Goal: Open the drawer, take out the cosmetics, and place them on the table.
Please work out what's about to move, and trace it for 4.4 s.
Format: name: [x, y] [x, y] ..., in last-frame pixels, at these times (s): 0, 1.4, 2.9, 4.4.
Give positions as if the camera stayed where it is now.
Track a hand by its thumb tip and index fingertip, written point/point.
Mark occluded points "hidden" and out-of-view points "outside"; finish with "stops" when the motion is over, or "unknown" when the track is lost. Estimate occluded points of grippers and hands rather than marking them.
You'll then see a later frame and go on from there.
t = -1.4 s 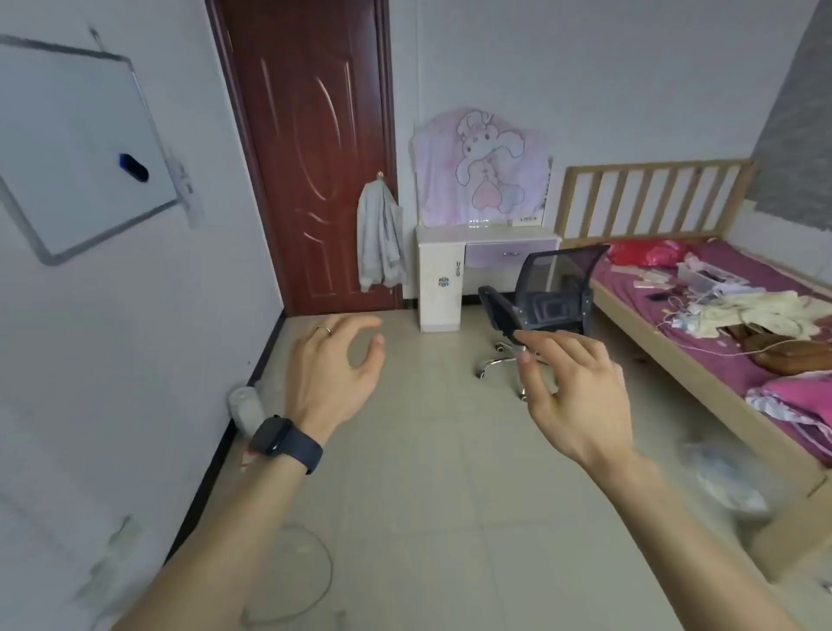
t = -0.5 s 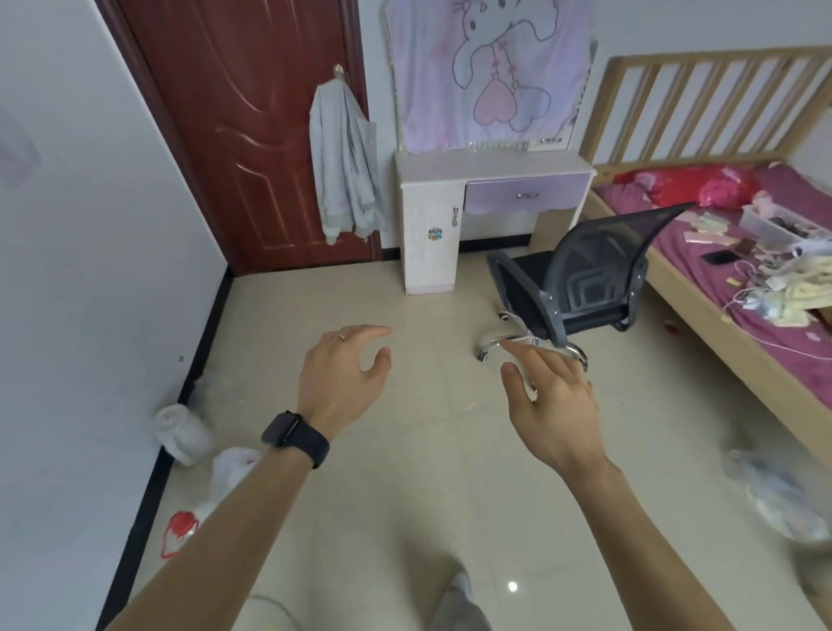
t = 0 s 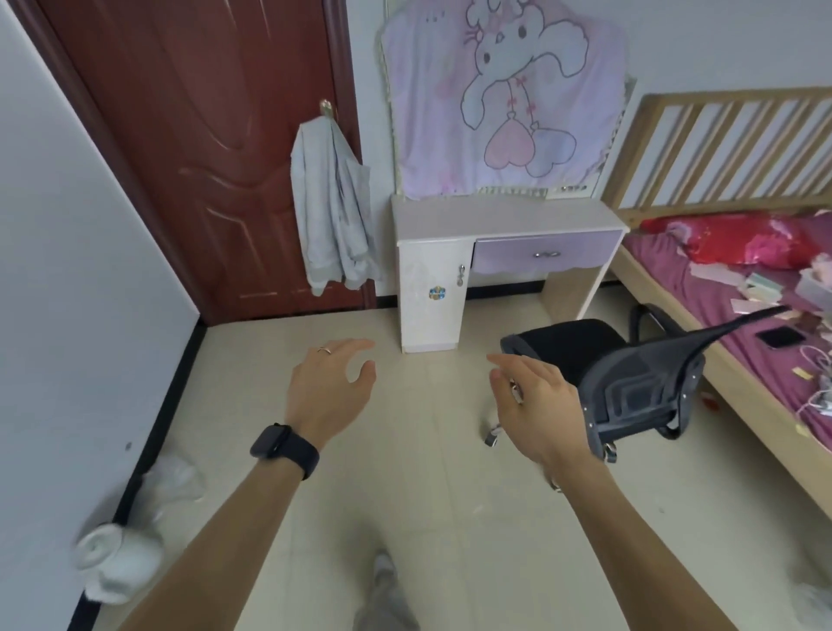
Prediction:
lilac-fronted drawer: [545, 252] [545, 252] [548, 277] [550, 295]
left hand: [368, 361]/[372, 340] [474, 200]/[478, 198] [505, 225]/[506, 223] [503, 230]/[506, 224]
right hand: [501, 371]/[489, 358] [506, 211]/[508, 214] [544, 266]/[544, 265] [539, 271]/[552, 271]

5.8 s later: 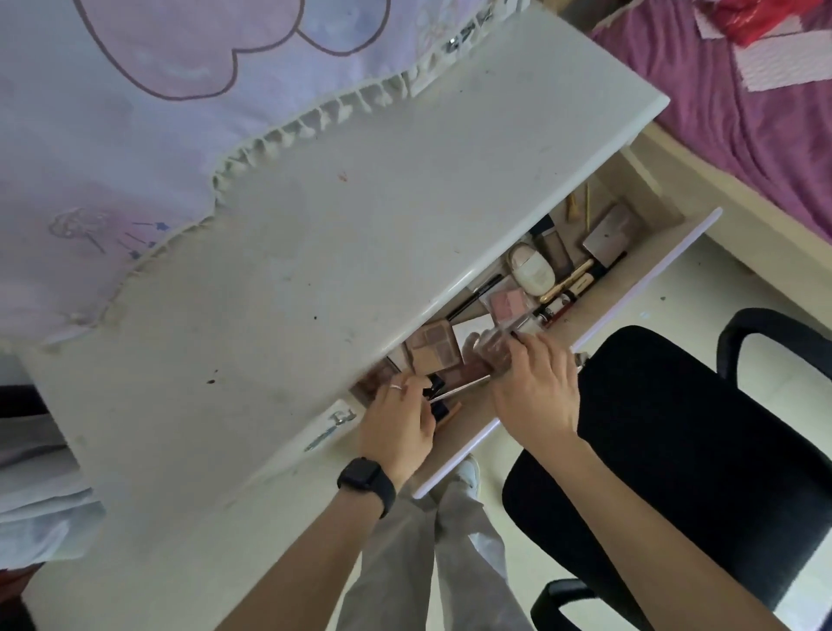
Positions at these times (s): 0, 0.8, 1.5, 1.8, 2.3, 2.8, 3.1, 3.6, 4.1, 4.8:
foundation bottle with black cap: [424, 394] [423, 393] [65, 389] [40, 381] [88, 361] stops
small clear square rose-brown compact: [495, 347] [485, 353] [200, 350] [154, 344] [163, 333] stops
navy lipstick tube: [439, 412] hidden hidden hidden hidden hidden hidden [439, 410] [428, 396] [191, 415]
mirrored silver square compact: [473, 334] [473, 334] [473, 334] [473, 334] [473, 334] [473, 334] [473, 334] [468, 347] [468, 344] [297, 346]
left hand: [424, 408]/[426, 380] [430, 402]/[417, 379] [107, 378]/[69, 375] [76, 373]/[42, 362] [110, 373]/[101, 359] [156, 419]/[115, 405] [379, 420]/[380, 410] [423, 409]/[418, 402] [433, 405]/[420, 399] [206, 400]/[207, 402]
right hand: [504, 378]/[515, 341] [471, 376]/[490, 331] [181, 368]/[186, 314] [128, 362]/[146, 312] [149, 363]/[172, 306] [211, 402]/[227, 345] [443, 403]/[450, 384] [482, 365]/[470, 322] [464, 356]/[469, 335] [276, 369]/[294, 343]

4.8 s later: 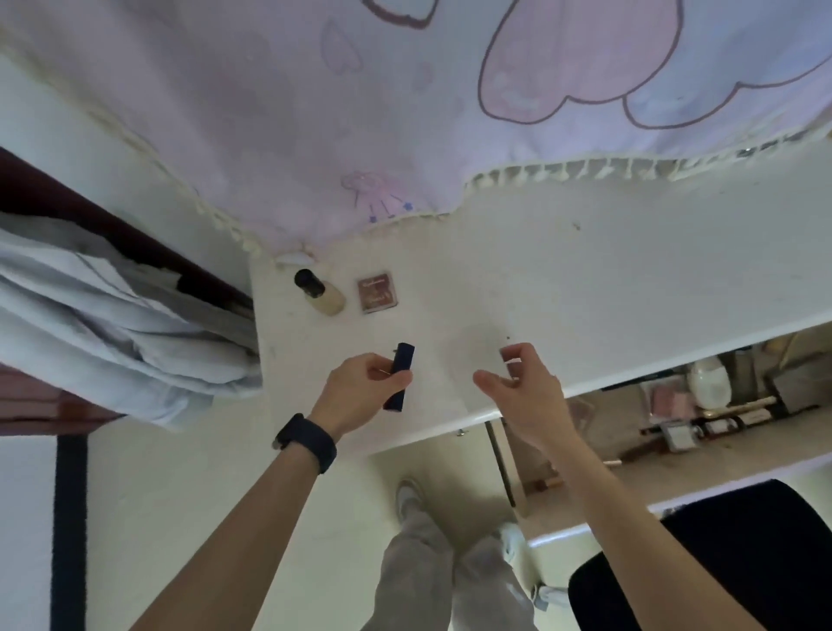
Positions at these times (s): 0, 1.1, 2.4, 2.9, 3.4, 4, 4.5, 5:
navy lipstick tube: [399, 377] [340, 368] [323, 359] [309, 330] [327, 336] stops
mirrored silver square compact: [491, 358] [410, 340] [420, 343] [420, 343] [417, 344] [400, 341] stops
left hand: [409, 370]/[400, 369] [341, 374]/[338, 356] [305, 351]/[294, 330] [315, 334]/[306, 314] [334, 341]/[334, 336] [330, 362]/[327, 337] [545, 469]/[546, 456] [547, 467]/[546, 464]
right hand: [478, 371]/[496, 355] [368, 371]/[374, 335] [342, 367]/[345, 354] [334, 352]/[341, 331] [414, 372]/[448, 330] [409, 374]/[427, 314] [624, 498]/[626, 474] [614, 470]/[609, 448]

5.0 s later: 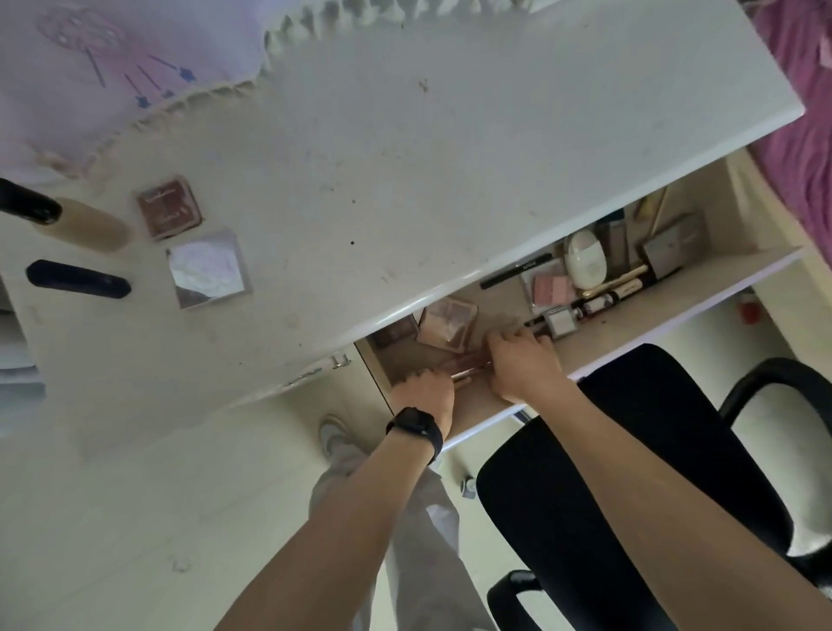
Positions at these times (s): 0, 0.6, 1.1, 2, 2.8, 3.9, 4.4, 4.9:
slim peach concealer stick: [460, 384] [462, 388] [314, 265] [245, 181] [254, 195] stops
thin silver makeup pencil: [473, 370] [491, 365] [412, 260] [311, 176] stops
dark nine-pan eyeshadow palette: [395, 332] [395, 332] [395, 332] hidden [394, 336] [449, 355] [316, 287] [302, 302]
peach contour palette: [446, 324] [446, 324] [446, 324] [446, 324] [456, 334] [549, 342] [387, 271] [377, 263]
left hand: [430, 381]/[433, 377] [464, 386]/[440, 410] [319, 256]/[306, 256] [283, 205]/[256, 171] [402, 387]/[420, 351] [482, 385]/[449, 310] [336, 306]/[283, 242] [326, 326]/[287, 252]
right hand: [498, 368]/[494, 348] [502, 361]/[496, 354] [419, 278]/[419, 280] [373, 240]/[382, 219] [463, 361]/[476, 317] [551, 354]/[550, 337] [394, 272]/[392, 239] [402, 257]/[377, 209]

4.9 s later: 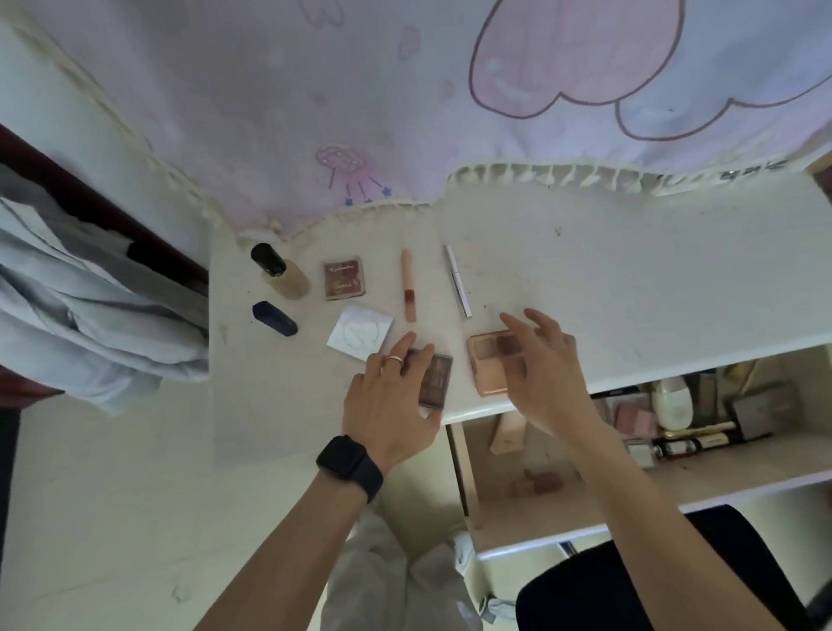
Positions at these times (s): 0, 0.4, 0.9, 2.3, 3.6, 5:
mirrored silver square compact: [360, 332] [361, 330] [352, 345] [348, 352] stops
flat peach cosmetic tube: [510, 433] hidden hidden [534, 453] [502, 267] [492, 272]
small pink lip gloss: [539, 483] [539, 483] [539, 483] [578, 493] [553, 279] [548, 256]
left hand: [444, 404]/[429, 336] [417, 403]/[388, 335] [404, 408]/[376, 351] [540, 470]/[519, 459] [518, 282]/[506, 234] [529, 326]/[536, 285]
right hand: [519, 363]/[506, 318] [431, 416]/[441, 376] [444, 401]/[434, 363] [583, 490]/[589, 492] [547, 296]/[565, 291] [644, 405]/[657, 396]

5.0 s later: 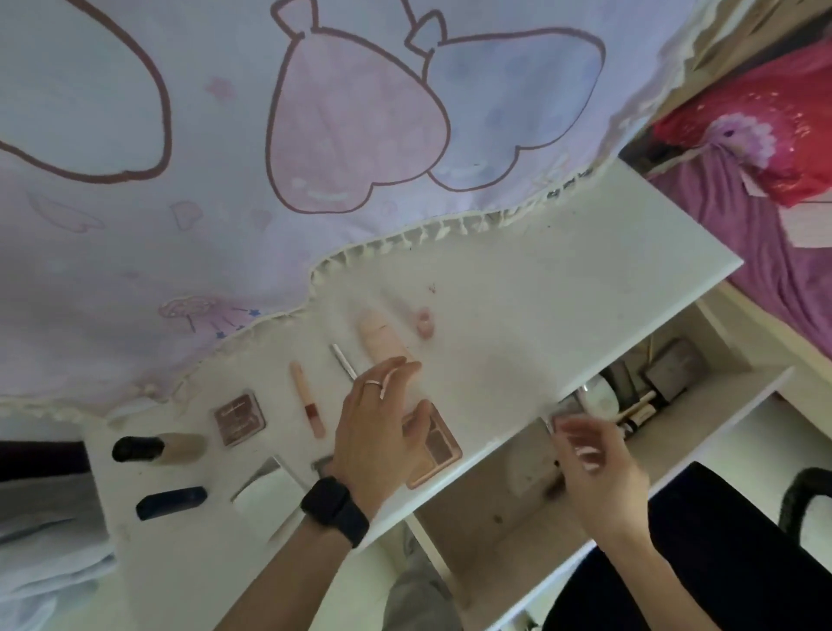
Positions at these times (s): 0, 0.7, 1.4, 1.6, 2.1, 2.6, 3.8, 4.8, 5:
black eyeliner pen: [527, 395] [527, 395] [526, 419] [521, 444] [508, 402] [472, 322] [350, 376] [342, 379] [342, 379]
pink square blush compact: [567, 416] [574, 429] [604, 429] [646, 436] [616, 407] [573, 352] [499, 370] [449, 383] [448, 367]
tiny clear whitish square compact: hidden hidden hidden [635, 476] [602, 441] [576, 373] [506, 395] [507, 404] [502, 406]
left hand: [425, 406]/[416, 365] [564, 464]/[559, 408] [524, 451]/[540, 413] [535, 482]/[535, 442] [537, 411]/[534, 383] [492, 352]/[497, 324] [369, 385]/[356, 366] [452, 396]/[438, 368] [454, 373]/[445, 346]
right hand: [555, 436]/[562, 425] [590, 461]/[589, 418] [597, 437]/[608, 414] [633, 451]/[628, 433] [595, 417]/[620, 394] [556, 365]/[590, 334] [487, 389]/[513, 349] [478, 403]/[507, 348] [476, 414]/[505, 359]

